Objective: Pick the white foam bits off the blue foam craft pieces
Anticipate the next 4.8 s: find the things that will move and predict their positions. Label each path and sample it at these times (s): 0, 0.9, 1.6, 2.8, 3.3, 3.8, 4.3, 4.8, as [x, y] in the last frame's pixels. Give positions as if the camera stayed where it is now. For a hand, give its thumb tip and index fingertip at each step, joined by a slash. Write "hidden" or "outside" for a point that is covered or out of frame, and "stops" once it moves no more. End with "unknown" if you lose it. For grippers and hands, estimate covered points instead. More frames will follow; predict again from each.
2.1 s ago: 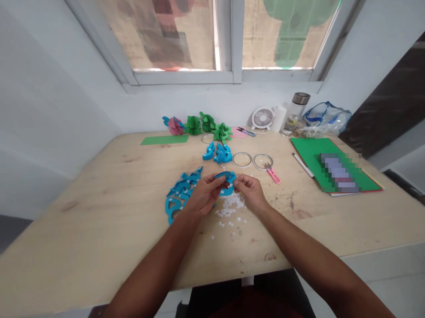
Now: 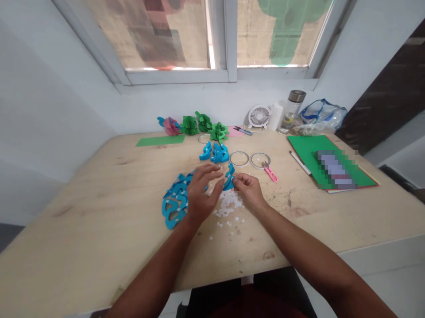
left hand: [225, 182]/[226, 178] [229, 184]/[232, 183] [226, 182]/[228, 184] [223, 180]/[226, 181] [222, 179]/[225, 180] [229, 184]/[231, 185] [225, 181]/[228, 181] [224, 182]/[227, 183]

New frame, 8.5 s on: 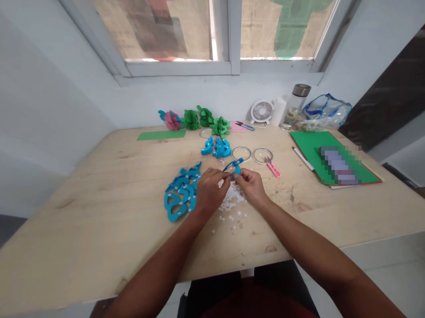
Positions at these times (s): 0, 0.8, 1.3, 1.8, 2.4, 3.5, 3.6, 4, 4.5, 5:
curved blue foam piece: [236, 167] [237, 168] [238, 165] [236, 167] [236, 167] [228, 172] stops
left hand: [229, 177]/[233, 177] [225, 176]/[228, 177] [226, 175]/[227, 175] [229, 176]/[228, 177] [219, 175]/[224, 176] [223, 171]/[223, 175] stops
right hand: [233, 174]/[234, 182] [235, 173]/[234, 179] [236, 171]/[236, 178] [234, 174]/[234, 180] [234, 173]/[234, 179] [227, 182]/[229, 189] [227, 182]/[230, 189] [227, 183]/[230, 190] [226, 183]/[228, 188] [229, 182]/[234, 189]

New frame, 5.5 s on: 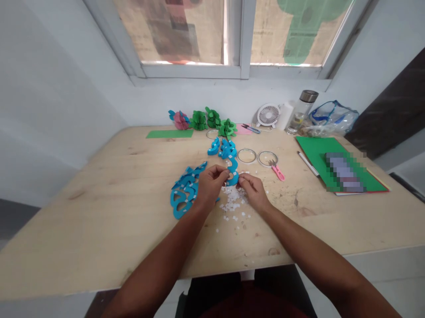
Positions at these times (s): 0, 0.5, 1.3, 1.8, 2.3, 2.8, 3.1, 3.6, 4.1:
curved blue foam piece: [233, 173] [235, 173] [244, 166] [243, 168] [237, 178] stops
left hand: [230, 173]/[230, 176] [233, 174]/[232, 178] [241, 179]/[238, 188] [238, 178]/[236, 183] [236, 176]/[233, 182] [234, 176]/[232, 182] [201, 169]/[201, 171] [192, 170]/[193, 171] [203, 170]/[205, 167]
right hand: [239, 180]/[237, 188] [236, 179]/[239, 190] [244, 173]/[241, 179] [243, 174]/[240, 181] [240, 176]/[240, 185] [238, 177]/[240, 184] [239, 176]/[240, 184] [238, 177]/[238, 183] [240, 176]/[238, 180]

